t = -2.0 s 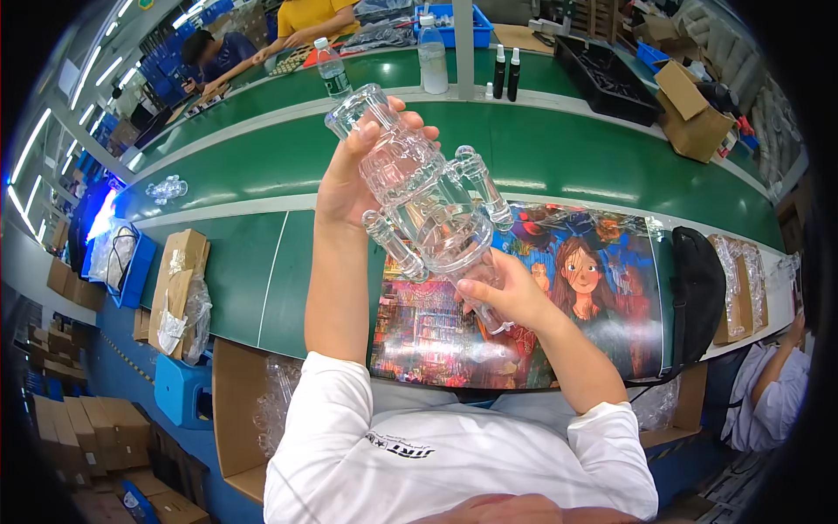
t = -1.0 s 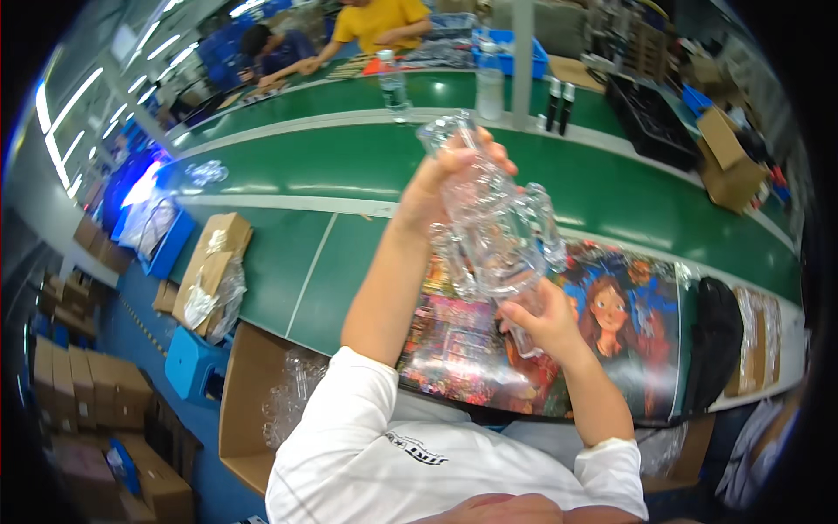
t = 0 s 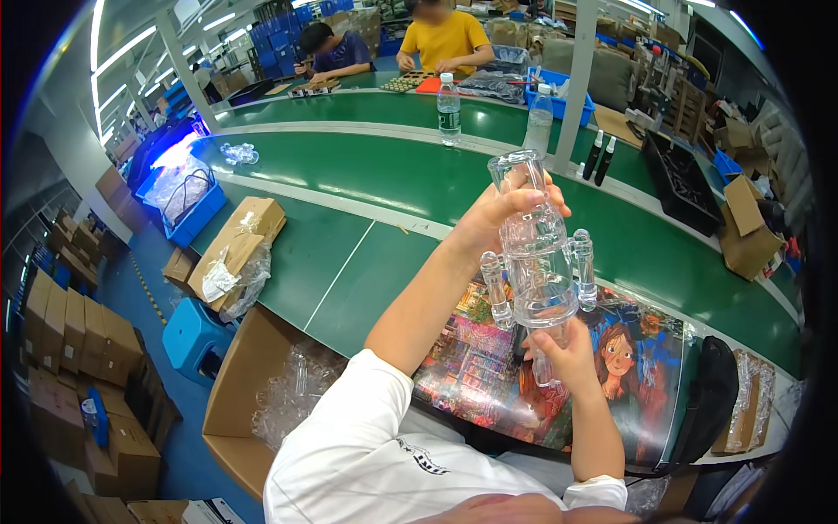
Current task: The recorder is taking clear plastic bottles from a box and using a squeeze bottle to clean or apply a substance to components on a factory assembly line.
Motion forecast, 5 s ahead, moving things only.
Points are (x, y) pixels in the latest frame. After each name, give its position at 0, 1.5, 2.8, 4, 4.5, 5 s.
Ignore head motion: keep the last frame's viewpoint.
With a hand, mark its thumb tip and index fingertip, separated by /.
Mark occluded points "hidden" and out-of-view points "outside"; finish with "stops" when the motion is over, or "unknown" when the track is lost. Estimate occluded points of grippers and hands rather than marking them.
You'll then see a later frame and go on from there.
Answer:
clear plastic robot-shaped bottle with base: (538, 262) (463, 194) (402, 179) stops
black squeeze bottle: hidden (535, 335) (505, 333) (639, 312) (619, 322) (616, 324)
left hand: (537, 195)/(549, 182) (516, 231)/(515, 192) (350, 364)/(344, 355) (522, 310)/(532, 275) (525, 302)/(529, 262) (529, 308)/(532, 266)
right hand: (535, 334)/(540, 316) (562, 314)/(566, 308) (520, 321)/(501, 312) (623, 314)/(642, 287) (594, 322)/(624, 295) (589, 325)/(617, 299)

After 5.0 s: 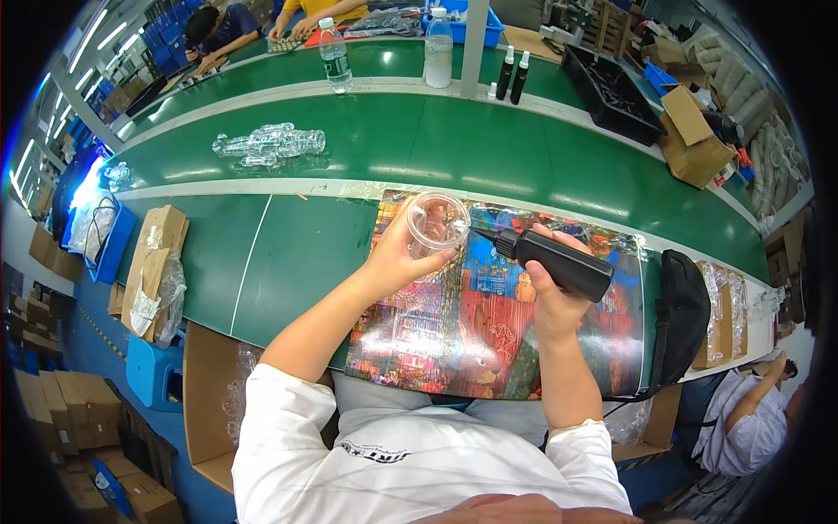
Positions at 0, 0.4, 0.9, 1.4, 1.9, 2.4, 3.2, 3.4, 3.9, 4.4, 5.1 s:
black squeeze bottle: (559, 262) (556, 263) (549, 268) (541, 272) (535, 274) (529, 280) (528, 285) (526, 285) (526, 274) (529, 279) (531, 282)
left hand: (451, 257)/(445, 207) (450, 256)/(442, 203) (450, 254)/(440, 199) (445, 252)/(437, 195) (447, 247)/(431, 190) (448, 247)/(428, 195) (439, 243)/(429, 200) (442, 246)/(428, 200) (445, 244)/(429, 189) (449, 246)/(424, 181) (449, 246)/(424, 190)
right hand: (526, 267)/(556, 232) (524, 268)/(554, 233) (515, 274)/(543, 239) (508, 273)/(531, 245) (503, 274)/(527, 250) (497, 279)/(521, 254) (495, 284)/(519, 260) (494, 284)/(518, 260) (497, 273)/(519, 250) (498, 279)/(523, 256) (499, 279)/(524, 255)

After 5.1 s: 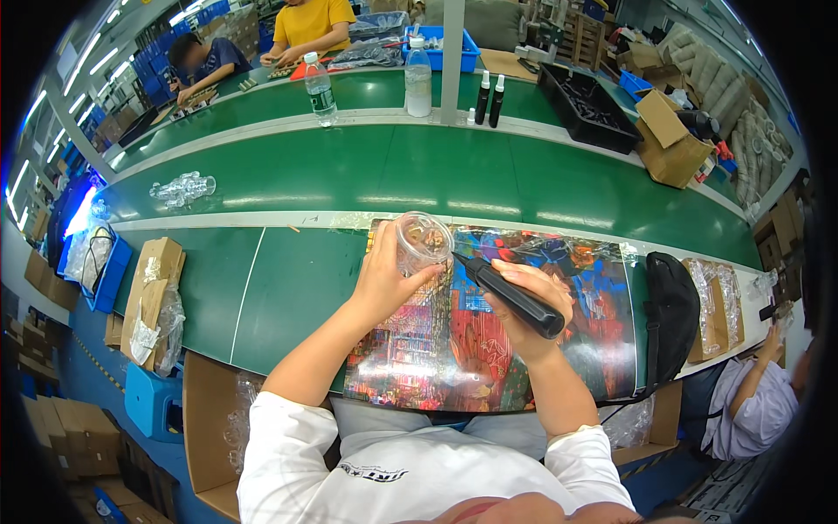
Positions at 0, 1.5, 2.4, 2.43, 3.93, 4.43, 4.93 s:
black squeeze bottle: (515, 296) (542, 241) hidden hidden hidden hidden hidden
clear plastic round base piece: (423, 245) (398, 234) (374, 234) (378, 239) (446, 271) (480, 266) (486, 270)
left hand: (437, 270)/(410, 218) (410, 248)/(388, 221) (350, 224)/(358, 199) (353, 231)/(363, 203) (371, 227)/(386, 228) (387, 220)/(403, 229) (390, 218)/(405, 225)
right hand: (484, 296)/(506, 272) (515, 244)/(531, 215) (443, 279)/(445, 243) (436, 287)/(440, 246) (446, 286)/(454, 255) (458, 280)/(467, 256) (457, 279)/(466, 256)

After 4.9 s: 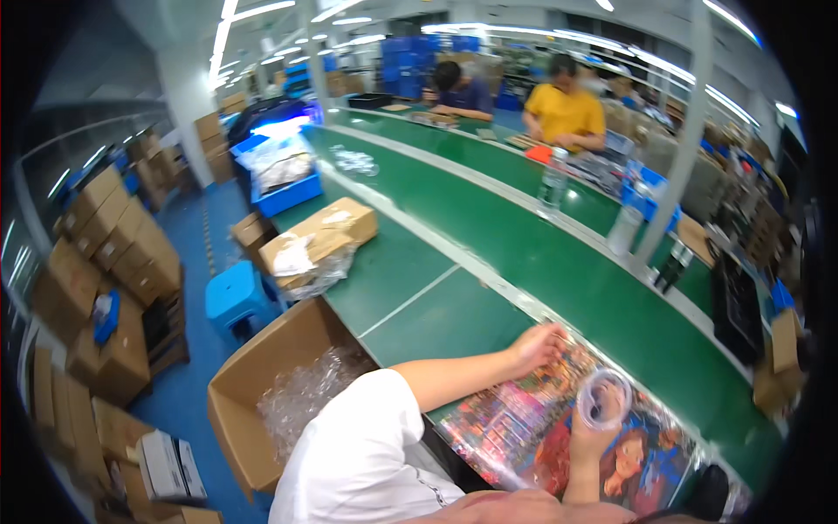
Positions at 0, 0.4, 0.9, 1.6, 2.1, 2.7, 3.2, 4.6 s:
clear plastic round base piece: (604, 401) (555, 349) (587, 353) (585, 359) (587, 363) (589, 365) (582, 375) hidden
left hand: (552, 322)/(560, 334) (533, 307)/(550, 320) (539, 314)/(527, 323) (539, 323)/(525, 323) (536, 309)/(529, 324) (536, 319)/(522, 324) (543, 331)/(523, 329) (542, 344)/(528, 341)
right hand: (580, 396)/(597, 383) (560, 381)/(587, 362) (564, 377)/(594, 359) (568, 376)/(600, 359) (569, 380)/(596, 364) stops

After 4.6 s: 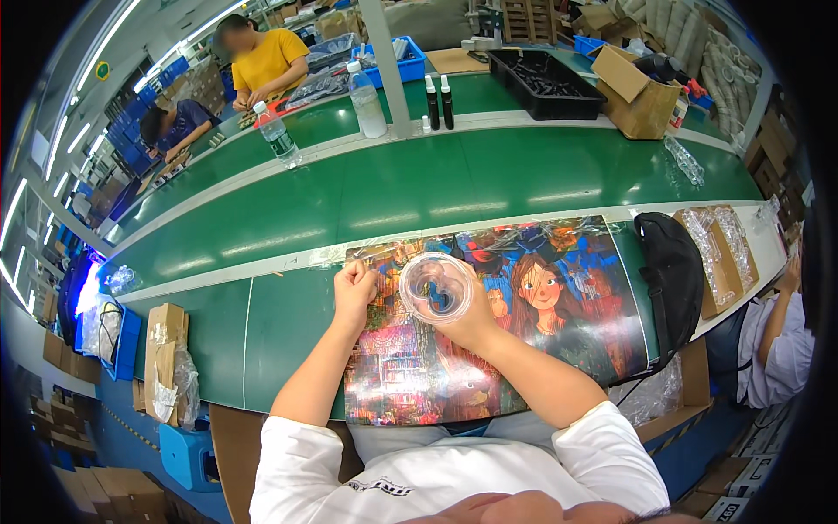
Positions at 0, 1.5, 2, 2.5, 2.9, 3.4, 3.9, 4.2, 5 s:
clear plastic round base piece: hidden (464, 270) (463, 269) (461, 265) (465, 272) (436, 269) (617, 175) (636, 156) (605, 159)
clear plastic robot-shaped bottle body: (683, 160) (683, 160) (683, 160) (683, 160) (683, 160) (683, 160) (683, 160) (683, 160) (553, 140)

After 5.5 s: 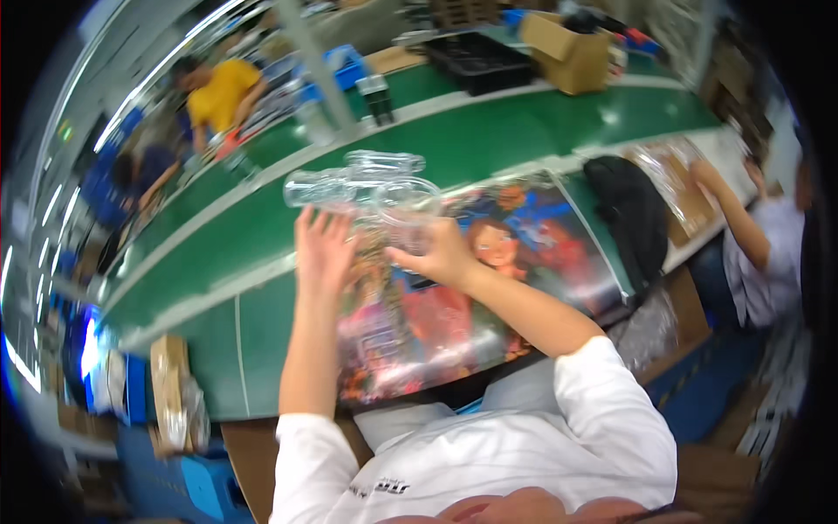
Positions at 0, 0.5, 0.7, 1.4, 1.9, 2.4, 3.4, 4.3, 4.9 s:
clear plastic round base piece: (409, 216) (417, 249) (423, 253) (402, 282) (400, 281) (400, 284) (367, 343) (381, 347) (372, 347)
clear plastic robot-shaped bottle body: (360, 187) (332, 200) (298, 222) (299, 235) (299, 229) (282, 225) (332, 293) (330, 293) (337, 316)
left hand: (304, 211)/(326, 202) (295, 184)/(315, 176) (279, 201)/(297, 182) (239, 186)/(252, 174) (250, 192)/(267, 173) (246, 199)/(268, 180) (174, 273)/(188, 241) (180, 261)/(195, 261) (209, 307)/(208, 274)
right hand: (391, 253)/(387, 218) (394, 284)/(378, 242) (399, 300)/(383, 259) (400, 308)/(397, 277) (396, 300)/(394, 265) (399, 308)/(393, 272) (371, 373)/(357, 337) (371, 374)/(366, 354) (377, 372)/(371, 340)

